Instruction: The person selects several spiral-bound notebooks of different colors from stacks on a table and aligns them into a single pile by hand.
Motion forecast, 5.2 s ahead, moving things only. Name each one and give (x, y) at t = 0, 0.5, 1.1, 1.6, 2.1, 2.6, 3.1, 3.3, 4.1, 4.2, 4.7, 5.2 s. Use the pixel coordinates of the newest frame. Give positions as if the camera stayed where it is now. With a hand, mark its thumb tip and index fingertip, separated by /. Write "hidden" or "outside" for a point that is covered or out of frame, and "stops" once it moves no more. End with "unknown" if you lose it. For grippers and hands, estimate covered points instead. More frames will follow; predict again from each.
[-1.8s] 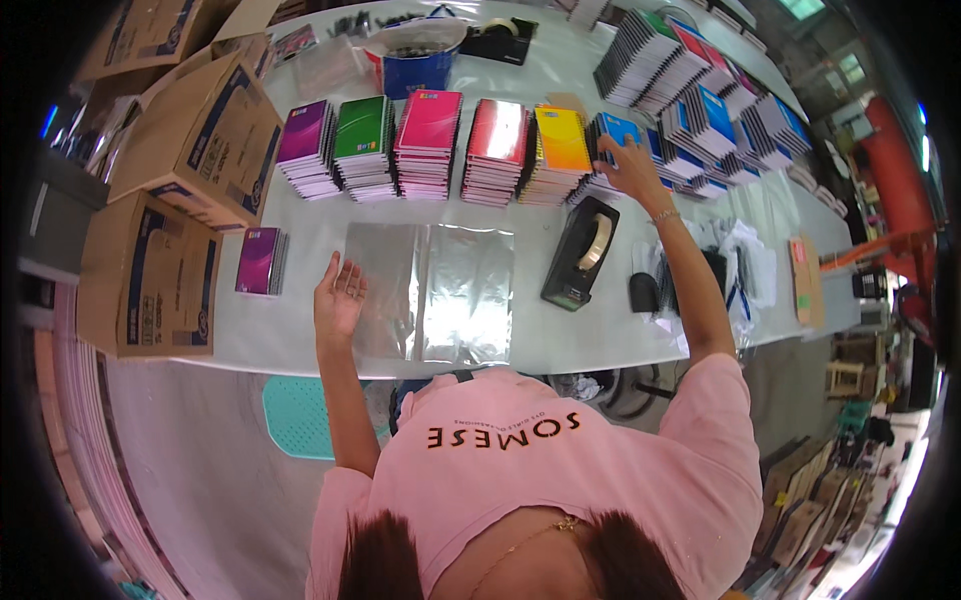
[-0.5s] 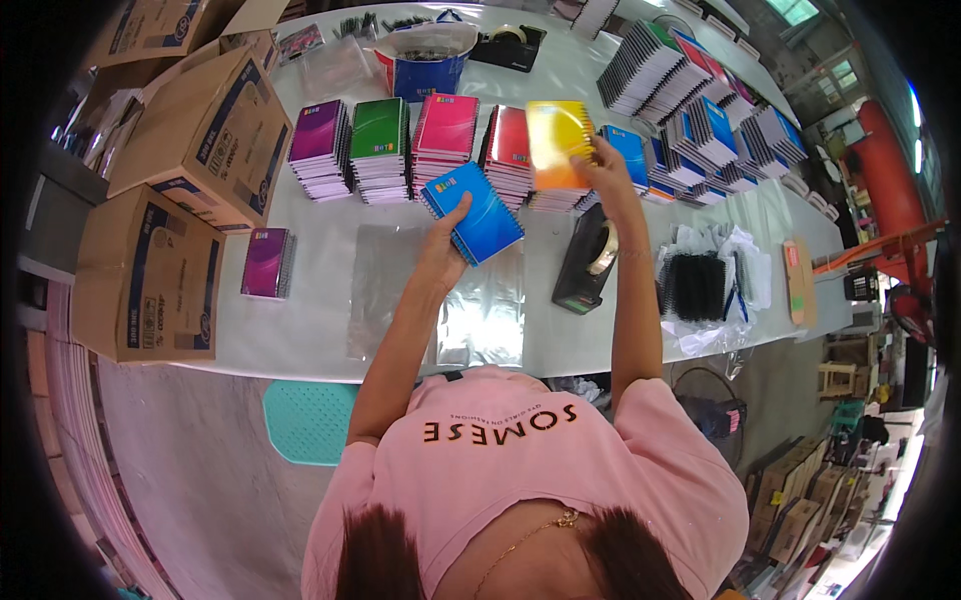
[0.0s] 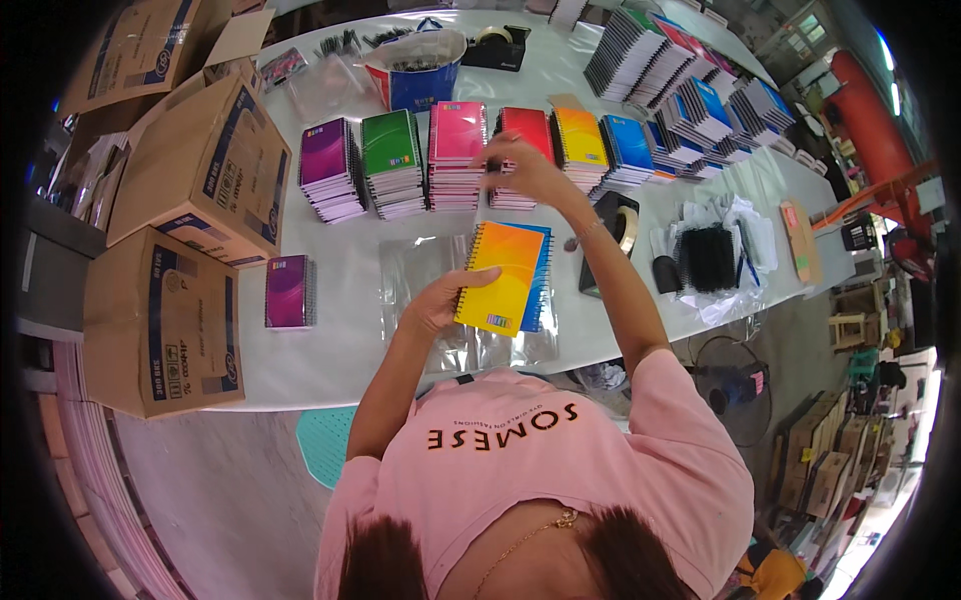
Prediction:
blue spiral notebook: (533, 277) (490, 241) (488, 250) (472, 248) (456, 243) hidden hidden hidden hidden hidden hidden hidden
yellow spiral notebook: (500, 279) (459, 248) (416, 244) (400, 244) (383, 252) hidden hidden hidden hidden hidden hidden hidden
red spiral notebook: (524, 130) (513, 142) (448, 249) (436, 246) (418, 243) hidden hidden hidden hidden hidden hidden hidden
pink spiral notebook: (456, 130) (456, 130) (456, 130) (461, 123) (384, 154) (364, 225) (374, 253) (368, 254) (401, 302) (404, 302) (405, 307) (400, 310)
green spiral notebook: (389, 141) (389, 141) (389, 141) (389, 141) (389, 141) (389, 141) (404, 137) (400, 130) (388, 259) (389, 261) (381, 270) (374, 270)
purple spiral notebook: (323, 151) (323, 151) (323, 151) (323, 151) (323, 151) (323, 151) (323, 151) (323, 151) (323, 151) (323, 151) (327, 150) (283, 174)
left hand: (484, 258)/(510, 267) (450, 237)/(468, 235) (442, 241)/(459, 236) (430, 240)/(443, 236) (372, 222)/(416, 222) (333, 230)/(376, 216) (363, 239)/(381, 233) (358, 244)/(372, 235) (370, 271)/(391, 264) (373, 270)/(392, 262) (366, 280)/(384, 273) (320, 273)/(363, 261)
right hand: (490, 187)/(487, 163) (531, 162)/(526, 136) (463, 136)/(483, 111) (442, 156)/(451, 120) (442, 151)/(417, 122) (388, 264)/(369, 231) (396, 144)/(422, 109) (389, 137)/(412, 90) (332, 154)/(341, 116) (332, 157)/(348, 115) (311, 185)/(312, 161) (350, 153)/(312, 134)

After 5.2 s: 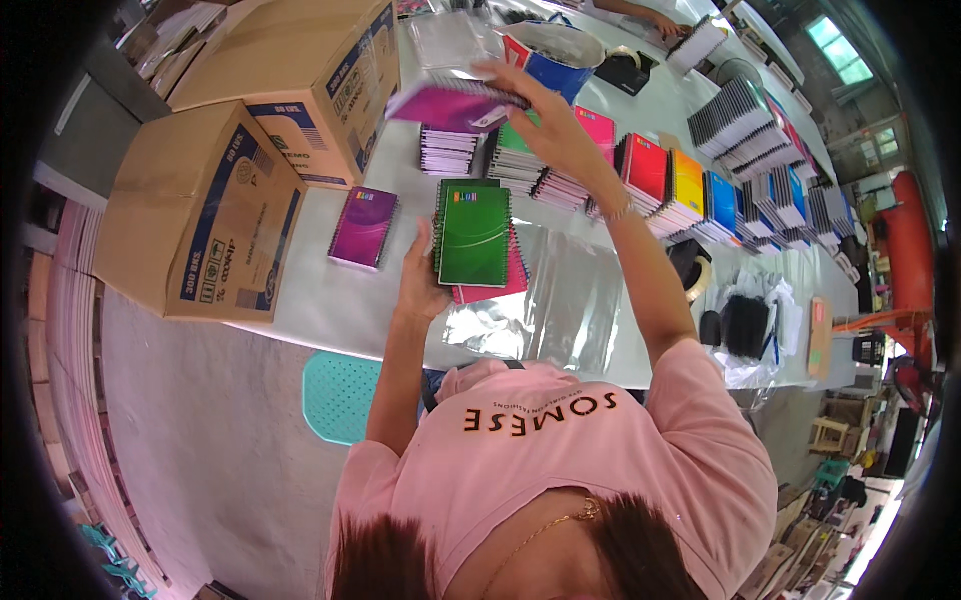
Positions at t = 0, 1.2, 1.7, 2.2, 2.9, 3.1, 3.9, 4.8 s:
blue spiral notebook: hidden hidden (598, 311) (596, 322) (582, 329) (613, 324) (807, 217) (803, 179)
pink spiral notebook: (502, 285) (577, 315) hidden hidden hidden hidden hidden hidden
green spiral notebook: (475, 235) (572, 228) hidden hidden hidden hidden hidden hidden
purple spiral notebook: (455, 105) (542, 286) (611, 272) hidden hidden hidden hidden hidden
left hand: (422, 220)/(467, 223) (532, 257)/(551, 264) (553, 302)/(535, 288) (586, 334)/(570, 275) (565, 338)/(552, 289) (596, 336)/(577, 292) (800, 200)/(788, 194) (803, 174)/(787, 169)
right hand: (510, 115)/(484, 79) (599, 308)/(586, 268) (583, 322)/(609, 285) (575, 327)/(600, 286) (565, 338)/(585, 291) (600, 345)/(619, 289) (812, 236)/(800, 227) (810, 188)/(806, 187)

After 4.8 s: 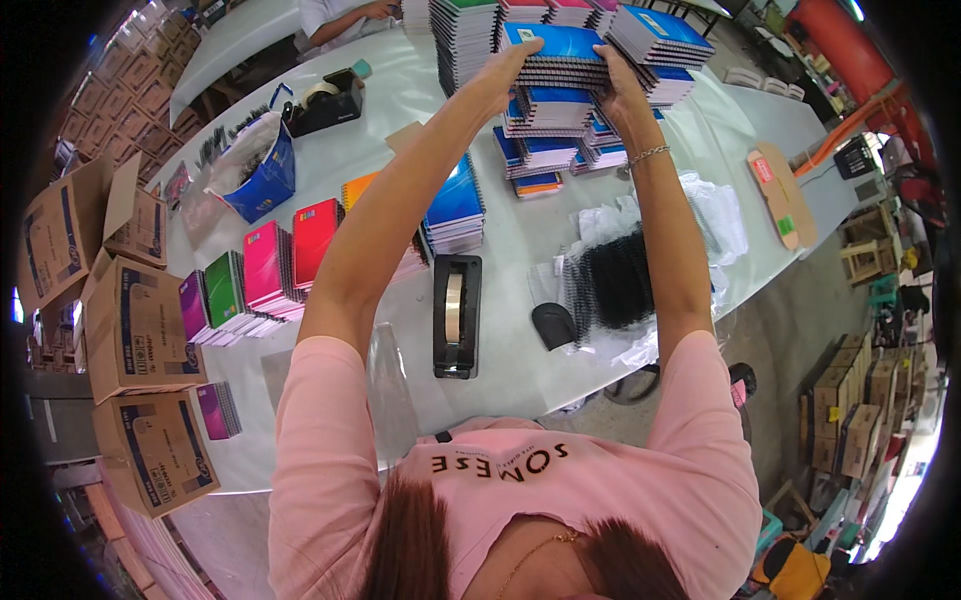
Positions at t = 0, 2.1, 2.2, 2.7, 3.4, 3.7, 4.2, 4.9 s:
blue spiral notebook: (556, 43) (509, 53) (509, 53) (509, 53) (509, 53) (509, 53) (509, 53) hidden
blue spiral notebook: (455, 192) (357, 229) (287, 333) (281, 351) (328, 424) (295, 369) (270, 364) (236, 357)
yellow spiral notebook: (360, 190) (360, 190) (360, 190) (386, 188) (329, 429) (325, 401) (304, 392) (267, 357)
red spiral notebook: (315, 240) (315, 240) (315, 240) (315, 240) (315, 240) (328, 230) (318, 226) (257, 399)
left hand: (547, 38)/(538, 48) (301, 366)/(322, 341) (292, 341)/(308, 313) (294, 340)/(306, 323) (317, 414)/(346, 402) (310, 389)/(336, 379) (283, 383)/(307, 368) (258, 381)/(275, 364)
right hand: (593, 42)/(593, 45) (395, 223)/(412, 195) (334, 285)/(348, 255) (396, 199)/(415, 160) (320, 267)/(324, 230) (329, 255)/(328, 218) (333, 233)/(323, 195) (263, 332)/(261, 296)

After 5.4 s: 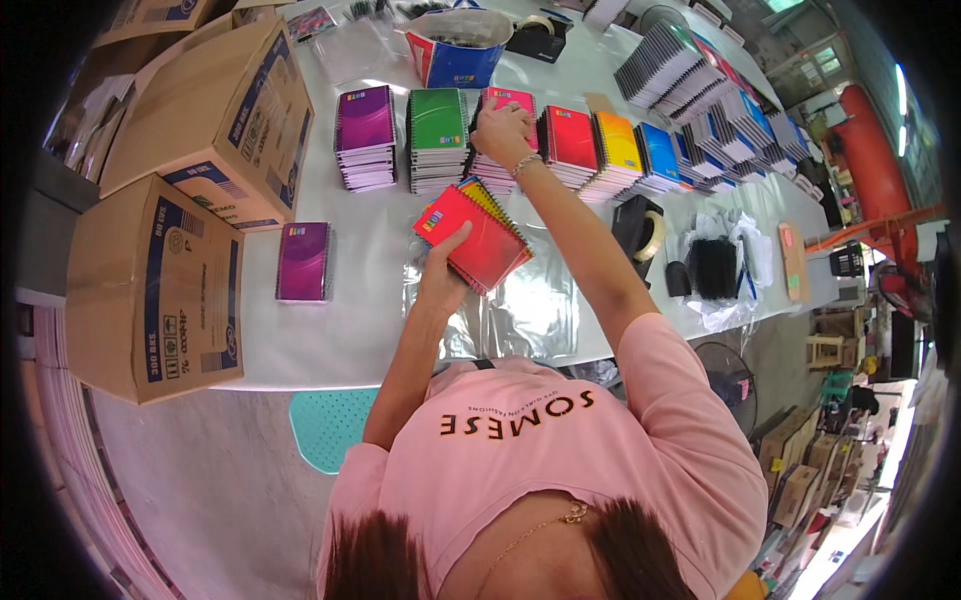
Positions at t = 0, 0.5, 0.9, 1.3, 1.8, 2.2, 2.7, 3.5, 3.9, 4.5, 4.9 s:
blue spiral notebook: (470, 181) hidden hidden hidden hidden hidden hidden hidden hidden (505, 309) (501, 311)
red spiral notebook: (470, 238) (446, 229) hidden hidden hidden hidden hidden hidden hidden hidden hidden
pink spiral notebook: (508, 112) (480, 101) (490, 191) (429, 217) (429, 228) (433, 256) (473, 256) (491, 300) (499, 341) hidden hidden
green spiral notebook: (437, 118) (437, 118) (437, 118) (437, 118) (444, 109) (439, 200) (424, 242) (445, 241) (493, 264) hidden hidden
purple spiral notebook: (365, 117) (365, 117) (365, 117) (365, 117) (365, 117) (365, 117) (373, 113) (443, 292) (484, 298) hidden hidden
left hand: (469, 223)/(473, 214) (410, 213)/(442, 199) (433, 211)/(453, 197) (428, 211)/(440, 198) (423, 223)/(422, 215) (367, 225)/(417, 214) (430, 247)/(431, 238) (433, 273)/(451, 272) (456, 270)/(477, 280) (511, 321)/(485, 263) (506, 320)/(475, 256)
right hand: (483, 134)/(504, 105) (504, 173)/(499, 121) (439, 213)/(424, 182) (443, 145)/(438, 114) (438, 113)/(470, 80) (436, 188)/(401, 183) (377, 111)/(391, 78) (528, 267)/(486, 244) (502, 338)/(507, 294) (502, 319)/(521, 268) (500, 310)/(521, 267)

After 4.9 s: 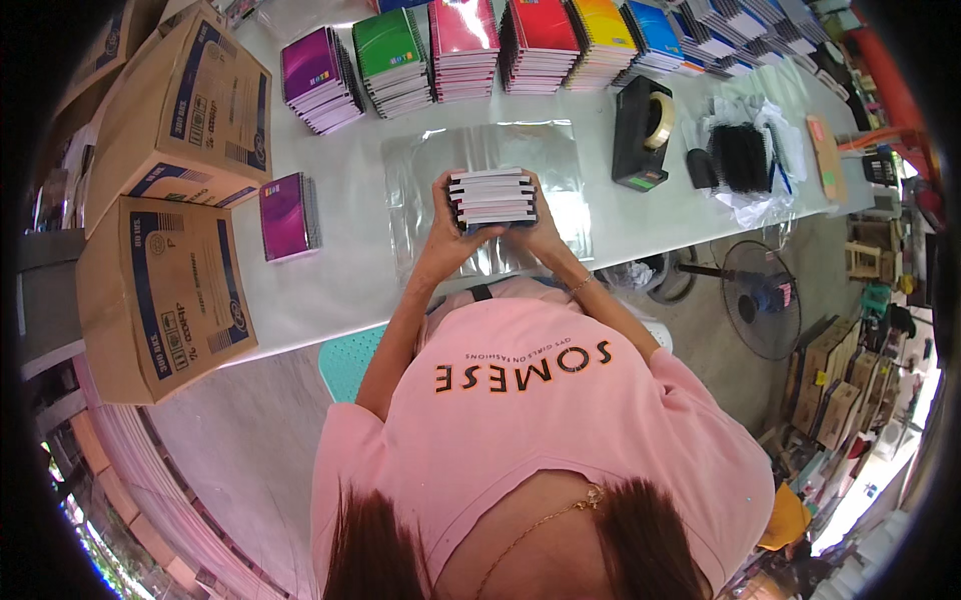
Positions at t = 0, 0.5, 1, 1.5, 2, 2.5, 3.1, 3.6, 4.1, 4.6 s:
blue spiral notebook: (495, 223) (491, 227) (498, 233) (569, 184) (709, 147) (740, 194) (740, 225) (731, 227) (705, 154) (699, 101)
bundle of black spiral coils on plastic: (740, 157) (740, 157) (740, 157) (740, 157) (740, 157) (740, 157) (751, 158) (767, 160) (778, 154) (776, 158)
small black pouch: (701, 168) (701, 168) (701, 168) (701, 168) (701, 168) (701, 168) (718, 174) (740, 173) (754, 162) (755, 182)
left hand: (502, 233)/(455, 169) (478, 234)/(449, 187) (484, 239)/(460, 197) (576, 193)/(535, 147) (721, 141)/(694, 122) (699, 174)/(672, 118) (702, 184)/(708, 129) (733, 180)/(735, 131) (750, 161)/(754, 121) (542, 150)/(525, 127)
right hand: (495, 222)/(511, 172) (509, 232)/(507, 180) (516, 232)/(512, 182) (613, 207)/(595, 160) (742, 169)/(718, 150) (758, 208)/(748, 199) (756, 235)/(747, 228) (747, 236)/(739, 230) (718, 167)/(711, 163) (701, 101)/(697, 100)

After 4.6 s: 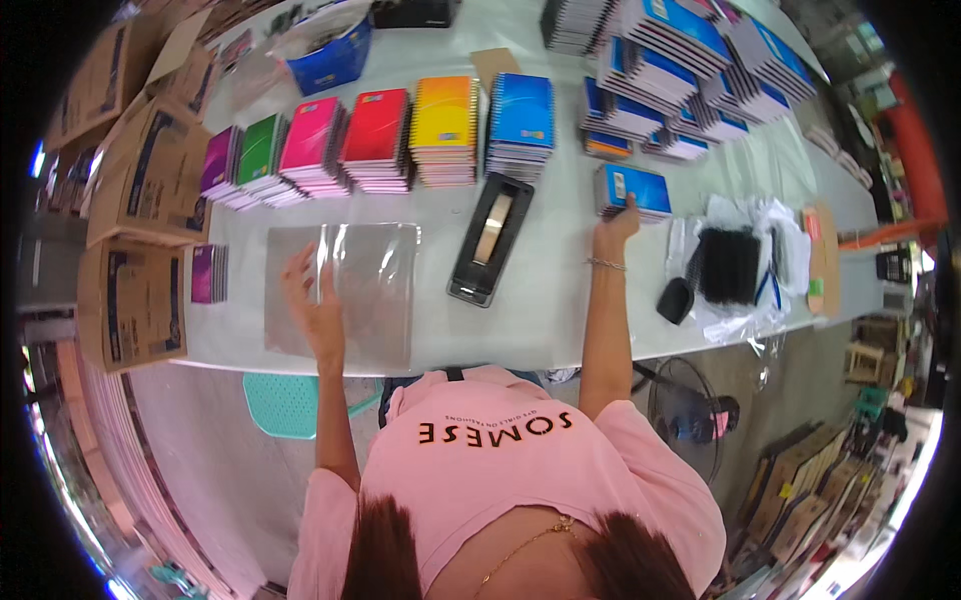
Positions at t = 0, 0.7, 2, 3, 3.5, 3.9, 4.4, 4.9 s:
blue spiral notebook: (521, 109) (521, 109) (394, 177) (357, 255) (374, 265) (357, 232) (347, 214) hidden
yellow spiral notebook: (444, 111) (444, 111) (449, 104) (286, 224) (270, 220) (246, 196) (238, 198) (231, 197)
red spiral notebook: (375, 126) (375, 126) (375, 126) (357, 122) (267, 261) (258, 240) hidden hidden
pink spiral notebook: (309, 133) (309, 133) (309, 133) (309, 133) (309, 133) (325, 118) (247, 233) (255, 232)
pink spiral notebook: hidden hidden hidden hidden hidden hidden (304, 132) (266, 156)
left hand: (331, 269)/(316, 249) (280, 338)/(271, 328) (312, 194)/(338, 184) (279, 215)/(308, 209) (255, 248)/(284, 242) (250, 235)/(271, 221) (228, 226)/(256, 213) (222, 224)/(257, 210)
right hand: (633, 192)/(632, 190) (583, 112)/(602, 112) (444, 138)/(444, 103) (377, 145)/(370, 124) (300, 150)/(306, 129) (321, 124)/(341, 80) (295, 165)/(297, 125) (279, 178)/(267, 162)

